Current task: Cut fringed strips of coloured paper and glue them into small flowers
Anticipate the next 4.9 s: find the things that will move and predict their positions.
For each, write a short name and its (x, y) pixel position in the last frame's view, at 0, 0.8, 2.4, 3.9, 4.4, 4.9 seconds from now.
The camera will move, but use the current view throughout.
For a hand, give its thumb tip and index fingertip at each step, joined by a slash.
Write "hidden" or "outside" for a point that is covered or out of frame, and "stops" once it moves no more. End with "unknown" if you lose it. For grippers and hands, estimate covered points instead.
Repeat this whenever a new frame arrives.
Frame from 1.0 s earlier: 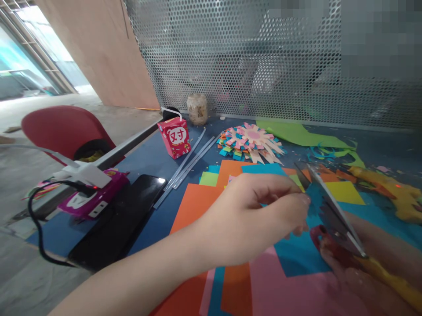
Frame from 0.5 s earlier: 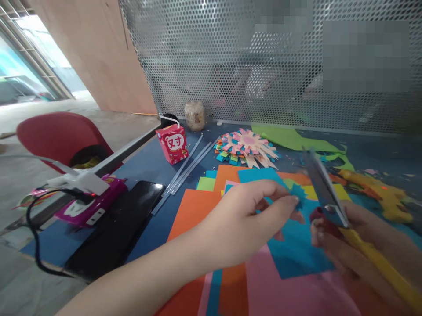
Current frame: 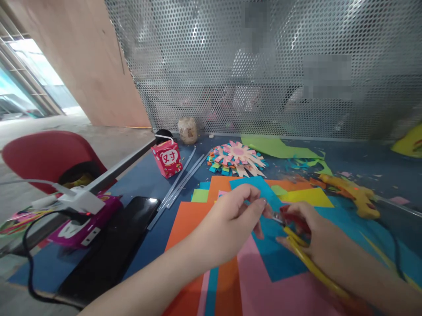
scissors with red and yellow handles: (290, 228) (269, 252) stops
small blue fringed paper circle: (267, 209) (278, 226) hidden hidden hidden hidden
left hand: (266, 200)/(261, 211) (267, 230)/(268, 240) unknown
right hand: (278, 233)/(283, 217) (279, 230)/(281, 242) (292, 213)/(299, 227) (288, 216)/(299, 230) stops

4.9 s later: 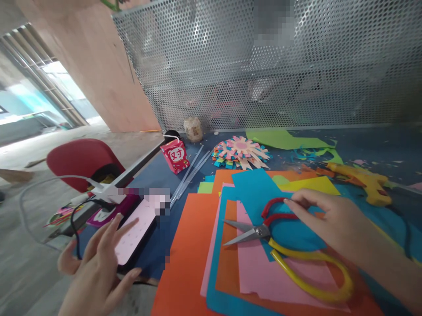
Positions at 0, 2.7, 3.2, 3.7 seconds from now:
right hand: (286, 201)/(297, 215) (289, 197)/(292, 204) (288, 197)/(292, 203) (280, 199)/(289, 206)

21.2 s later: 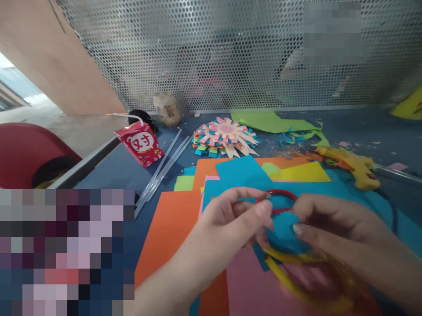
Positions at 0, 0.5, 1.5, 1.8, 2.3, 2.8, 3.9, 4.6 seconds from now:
small blue fringed paper circle: (284, 230) (290, 233) (266, 175) (263, 175) (262, 174) hidden hidden (255, 177)
small green paper circle: (271, 169) (271, 169) (271, 169) (271, 169) (274, 166) (268, 163) (348, 225) (255, 172)
left hand: (279, 204)/(268, 201) (298, 229)/(272, 204) (275, 174)/(278, 179) (272, 174)/(279, 178) (272, 175)/(277, 177) (274, 173)/(271, 164) (338, 244)/(328, 250) (251, 170)/(252, 174)

